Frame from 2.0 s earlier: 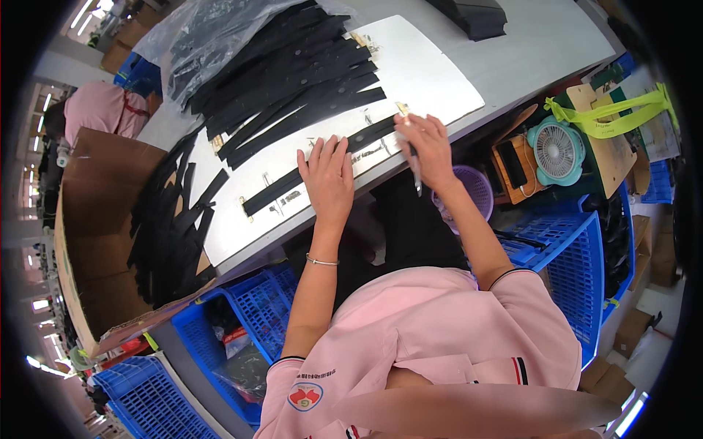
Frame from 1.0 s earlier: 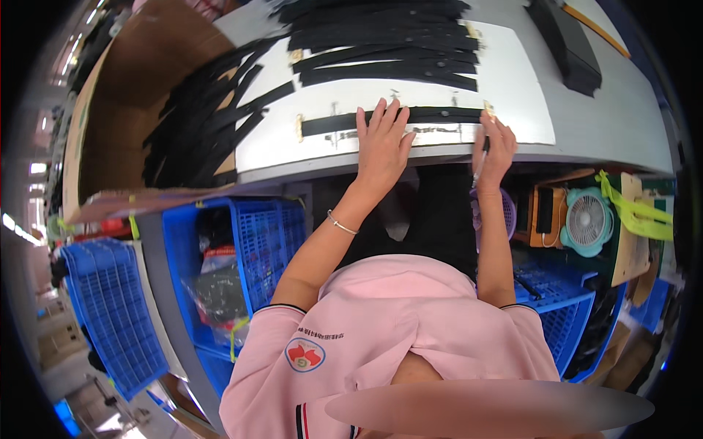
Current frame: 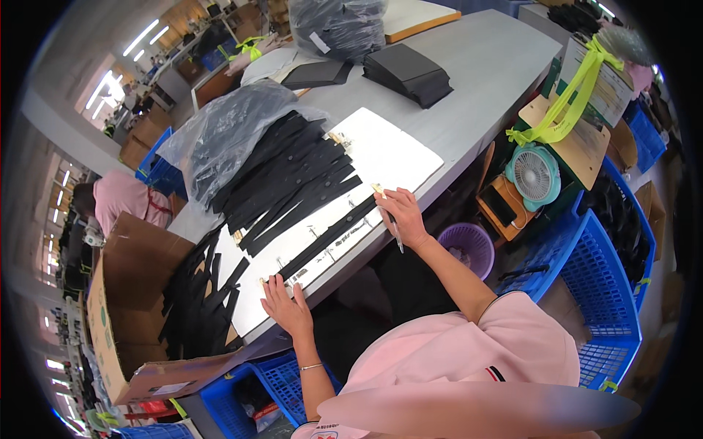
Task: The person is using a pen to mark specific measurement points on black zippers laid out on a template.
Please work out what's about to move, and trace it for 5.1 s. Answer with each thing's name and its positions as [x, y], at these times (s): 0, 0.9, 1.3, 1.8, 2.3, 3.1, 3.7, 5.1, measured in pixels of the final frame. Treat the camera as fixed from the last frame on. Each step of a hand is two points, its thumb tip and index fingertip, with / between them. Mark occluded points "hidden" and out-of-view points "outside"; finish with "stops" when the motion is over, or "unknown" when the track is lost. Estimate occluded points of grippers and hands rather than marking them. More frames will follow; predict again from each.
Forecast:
pen with black grip: [394, 226] [402, 226] [400, 214] [336, 232] [324, 262] [315, 224] [306, 242] [346, 212]
black zipper: [330, 235] [330, 237] [325, 242] [329, 244] [333, 244] [322, 248] stops
right hand: [383, 209]/[379, 201] [387, 212]/[382, 203] [377, 205]/[373, 190] [304, 231]/[296, 225] [302, 256]/[293, 248] [291, 237]/[289, 242] [288, 261]/[296, 263] [325, 229]/[333, 233]

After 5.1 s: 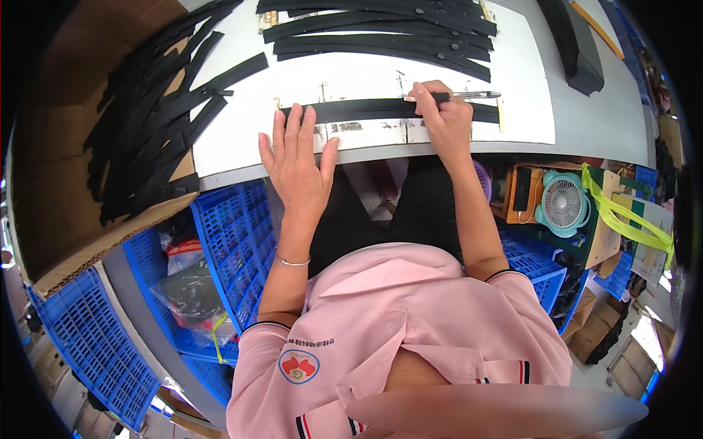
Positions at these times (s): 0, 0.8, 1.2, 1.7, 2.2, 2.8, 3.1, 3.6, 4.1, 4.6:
pen with black grip: [455, 95] [449, 99] [435, 90] [469, 157] [474, 162] [512, 121] [501, 111] [501, 109] [506, 108] [525, 128]
black zipper: [390, 109] [390, 111] [396, 103] [391, 107] [385, 108] [399, 111] [394, 110] [393, 109] [390, 106] [385, 60]
left hand: [334, 142]/[311, 112] [392, 118]/[390, 111] [389, 114]/[389, 107] [382, 114]/[380, 107] [444, 112]/[443, 106] [452, 116]/[453, 110] [452, 115]/[455, 108] [453, 115]/[454, 109] [448, 116]/[456, 104] [429, 77]/[443, 61]
right hand: [414, 90]/[414, 100] [408, 95]/[411, 106] [403, 96]/[408, 106] [464, 125]/[474, 110] [473, 126]/[482, 110] [477, 101]/[474, 102] [470, 98]/[466, 100] [474, 100]/[468, 108] [473, 100]/[466, 110] [497, 98]/[487, 89]

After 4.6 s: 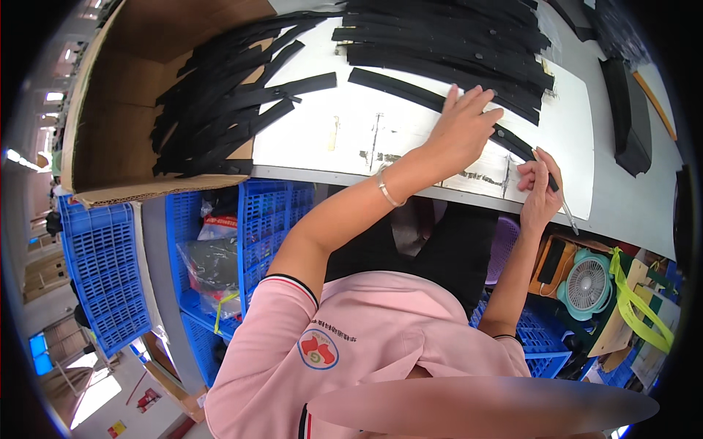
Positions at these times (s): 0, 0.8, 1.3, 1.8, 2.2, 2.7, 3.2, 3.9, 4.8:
pen with black grip: [560, 198] [531, 188] [488, 225] [517, 230] [523, 223] [435, 134] [431, 135] [427, 184] [471, 186]
black zipper: [264, 95] [305, 122] [424, 158] [438, 150] [428, 151] [424, 150] [420, 149] [452, 155] [452, 152]
left hand: [481, 129]/[498, 116] [385, 93]/[382, 89] [485, 162]/[494, 152] [390, 169]/[385, 138] [386, 174]/[374, 142] [392, 175]/[376, 143] [392, 175]/[376, 140] [379, 174]/[368, 142] [441, 156]/[442, 149]
right hand: [540, 162]/[533, 152] [518, 152]/[519, 143] [488, 189]/[497, 176] [520, 196]/[527, 184] [523, 186]/[527, 172] [394, 128]/[394, 131] [391, 131]/[395, 136] [400, 151]/[402, 138] [464, 157]/[466, 143]

